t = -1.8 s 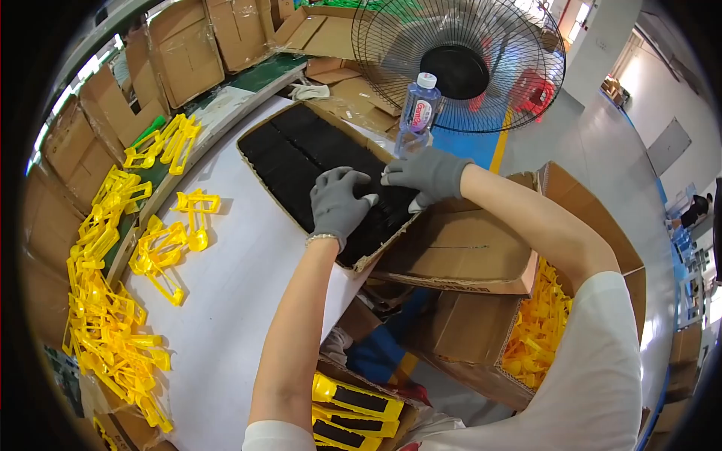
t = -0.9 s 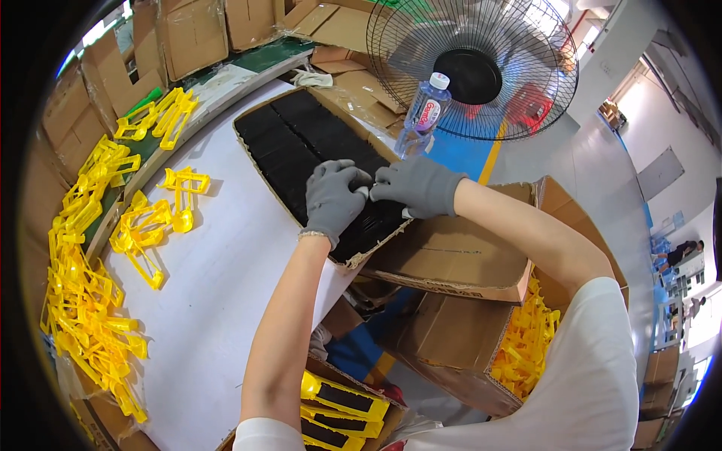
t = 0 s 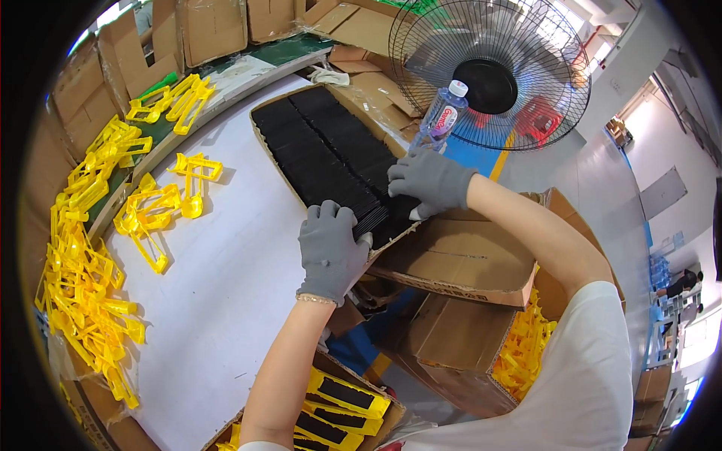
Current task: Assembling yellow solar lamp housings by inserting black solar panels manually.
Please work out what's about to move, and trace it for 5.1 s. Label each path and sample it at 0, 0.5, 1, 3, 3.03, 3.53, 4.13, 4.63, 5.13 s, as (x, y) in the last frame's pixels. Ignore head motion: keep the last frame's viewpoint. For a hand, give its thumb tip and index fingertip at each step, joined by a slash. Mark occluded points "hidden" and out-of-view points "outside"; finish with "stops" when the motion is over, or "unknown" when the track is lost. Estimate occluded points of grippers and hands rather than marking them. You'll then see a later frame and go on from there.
stack of black solar panels: (364, 223) (366, 223) (367, 222) (236, 267) (236, 267) (236, 267) (236, 267) (236, 267) (224, 271)
stack of black solar panels: hidden hidden hidden (399, 192) (399, 192) (395, 191) (400, 174) (289, 276) (270, 316)
left hand: (365, 237)/(351, 227) (365, 237)/(352, 225) (367, 235)/(352, 226) (371, 235)/(354, 224) (371, 234)/(353, 224) (358, 176)/(360, 150) (356, 170)/(357, 148) (225, 196)/(226, 182) (216, 300)/(215, 280)
right hand: (415, 213)/(400, 193) (414, 220)/(400, 201) (416, 215)/(403, 197) (413, 201)/(383, 164) (411, 203)/(383, 165) (407, 207)/(384, 167) (417, 192)/(388, 154) (322, 280)/(278, 251) (301, 331)/(262, 298)

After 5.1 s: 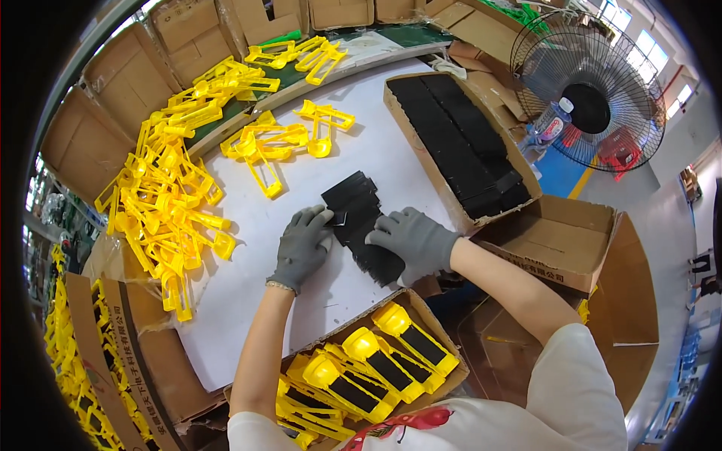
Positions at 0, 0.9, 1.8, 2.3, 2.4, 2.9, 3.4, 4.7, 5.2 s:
stack of black solar panels: (352, 205) (357, 202) (342, 192) stops
stack of black solar panels: (378, 257) (371, 244) (348, 242) stops
pile of yellow lamp housings: (167, 214) (167, 214) (167, 214) (182, 212) (182, 214) (200, 222) (205, 234) (198, 253) (198, 253)
yellow lamp housing: hidden hidden hidden (216, 233) (216, 233) (248, 247) (282, 271) (308, 348) (335, 363)
yellow lamp housing: hidden hidden hidden hidden hidden (260, 217) (291, 227) (285, 243) (285, 243)
left hand: (326, 234)/(331, 215) (357, 226)/(346, 196) (207, 254)/(194, 237) (153, 180)/(134, 175) (151, 174)/(134, 170) (183, 210)/(174, 189) (209, 268)/(212, 237) (283, 373)/(278, 346) (311, 379)/(315, 362)
right hand: (402, 277)/(375, 239) (377, 261)/(364, 210) (356, 270)/(351, 253) (362, 271)/(360, 257) (361, 273)/(359, 259) (355, 275)/(351, 258) (351, 275)/(347, 257) (360, 353)/(354, 342) (359, 354)/(363, 349)

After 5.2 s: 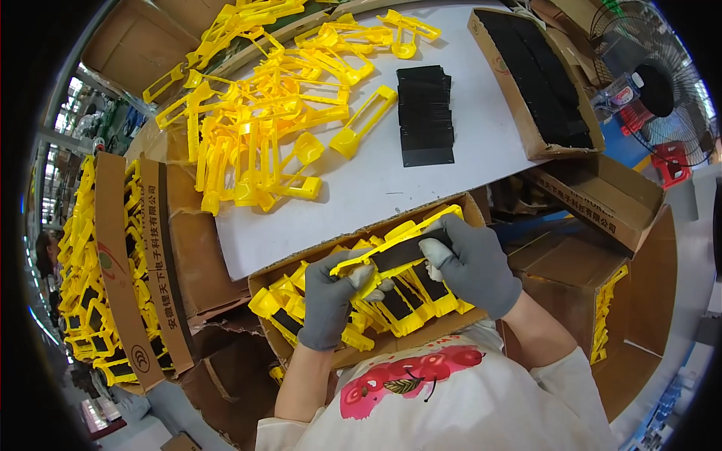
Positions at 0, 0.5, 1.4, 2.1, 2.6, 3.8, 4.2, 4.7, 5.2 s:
yellow lamp housing: (395, 250) (398, 305) (385, 293) (385, 293) (385, 293) hidden hidden hidden hidden
yellow lamp housing: (363, 121) (363, 121) (363, 121) (350, 111) (359, 204) (373, 256) (366, 263) (382, 260) (337, 322)
black solar panel: (408, 251) (404, 306) (389, 297) (390, 300) (390, 300) hidden hidden hidden hidden
black solar panel: hidden hidden hidden hidden (399, 204) (391, 246) (385, 255) (367, 291) (352, 321)
left hand: (367, 264)/(372, 247) (381, 312)/(383, 295) (340, 285)/(325, 256) (323, 143)/(337, 118) (338, 233)/(341, 214) (350, 280)/(352, 256) (356, 276)/(359, 258) (360, 285)/(359, 274) (303, 325)/(292, 297)
right hand: (427, 241)/(429, 238) (433, 297)/(435, 280) (403, 314)/(401, 279) (412, 168)/(412, 150) (417, 195)/(423, 184) (404, 245)/(402, 238) (390, 262)/(394, 251) (420, 249)/(417, 230) (383, 346)/(388, 321)

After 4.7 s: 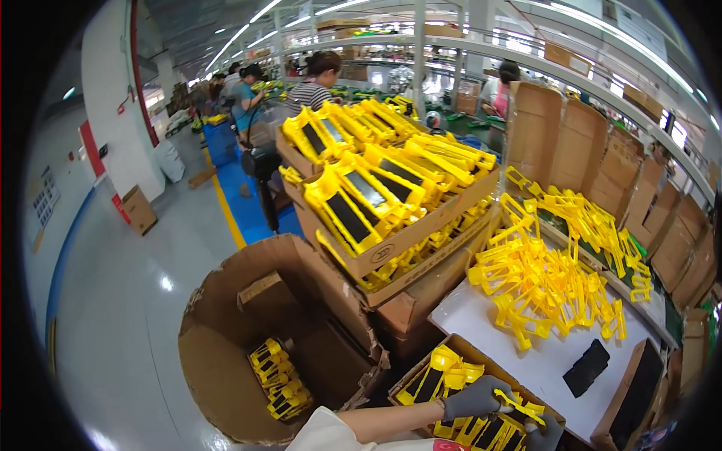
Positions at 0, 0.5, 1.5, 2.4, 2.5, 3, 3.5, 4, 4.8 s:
yellow lamp housing: (519, 409) (472, 410) (498, 423) (498, 423) (498, 423) (498, 423) (498, 423) hidden hidden
yellow lamp housing: hidden hidden hidden hidden hidden (531, 319) (540, 376) (543, 406) (495, 427)
black solar panel: (502, 414) (473, 418) (503, 428) (503, 428) (503, 428) (503, 428) (503, 428) hidden hidden
black solar panel: hidden hidden hidden hidden hidden hidden (575, 401) (548, 411) (502, 430)
left hand: (514, 407)/(515, 403) (475, 391)/(484, 375) (463, 400)/(470, 367) (492, 295)/(517, 292) (486, 298)/(508, 295) (491, 318)/(507, 313) (511, 374)/(515, 367) (519, 402)/(524, 398) (487, 422)/(492, 416)
right hand: (531, 423)/(539, 414) (464, 445)/(475, 439) (467, 422)/(484, 402) (518, 422)/(533, 412) (542, 420)/(555, 412) (560, 387)/(569, 380) (581, 398)/(582, 394) (548, 417)/(552, 415) (500, 442)/(508, 439)

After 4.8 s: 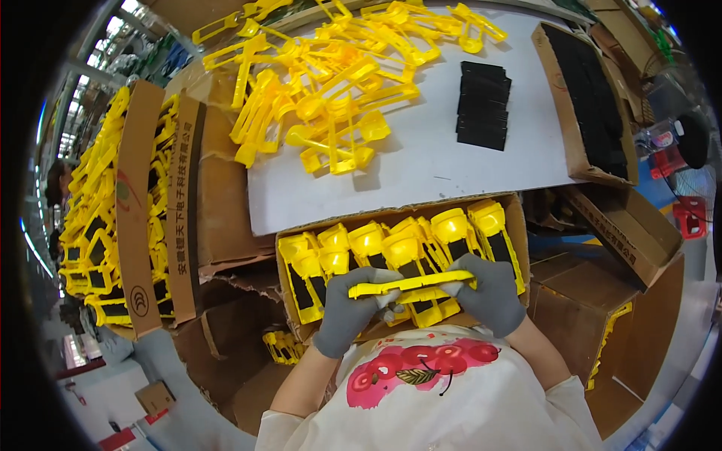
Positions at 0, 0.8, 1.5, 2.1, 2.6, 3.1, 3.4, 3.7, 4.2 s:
yellow lamp housing: (411, 288) (353, 286) (396, 300) (400, 304) (395, 316) (311, 299) (312, 283) stops
black solar panel: (420, 290) (360, 284) (402, 289) (413, 287) (354, 296) (311, 300) (317, 288) stops
left hand: (395, 291)/(396, 276) (323, 290)/(325, 278) (365, 326)/(369, 309) (375, 323)/(377, 309) (373, 326)/(374, 309) (290, 290)/(283, 275) (296, 212)/(287, 185) (304, 112)/(304, 97) (290, 143)/(293, 135)
right hand: (445, 286)/(451, 274) (409, 312)/(412, 269) (424, 284)/(426, 248) (442, 282)/(433, 248) (431, 302)/(435, 292) (441, 273)/(445, 250) (491, 223)/(494, 206) (508, 179)/(510, 169) (493, 157)/(502, 142)

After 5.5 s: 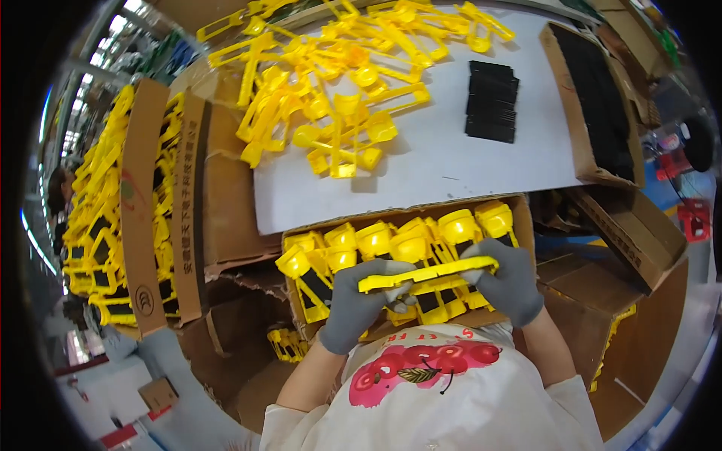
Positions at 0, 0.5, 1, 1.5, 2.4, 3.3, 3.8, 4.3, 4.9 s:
yellow lamp housing: (428, 276) (322, 295) (332, 284) (332, 284) hidden hidden hidden hidden hidden
yellow lamp housing: (344, 143) (344, 143) (344, 143) (335, 138) (417, 222) (419, 237) (406, 294) (404, 312) (353, 296)
black solar panel: (438, 283) (326, 298) (336, 291) (336, 291) hidden hidden hidden hidden hidden
black solar panel: hidden hidden hidden hidden (434, 227) (434, 247) (418, 296) (415, 313) (359, 299)
left hand: (404, 285)/(408, 267) (300, 279)/(299, 261) (337, 121)/(349, 88) (322, 142)/(317, 132) (392, 244)/(396, 221) (389, 257)/(400, 234) (391, 298)/(395, 283) (394, 312)/(394, 300) (343, 288)/(341, 255)
right hand: (461, 274)/(463, 259) (452, 273)/(457, 243) (499, 146)/(501, 130) (507, 156)/(515, 148) (458, 229)/(463, 219) (456, 244)/(465, 234) (449, 289)/(455, 268) (437, 313)/(449, 302) (428, 318)/(438, 286)

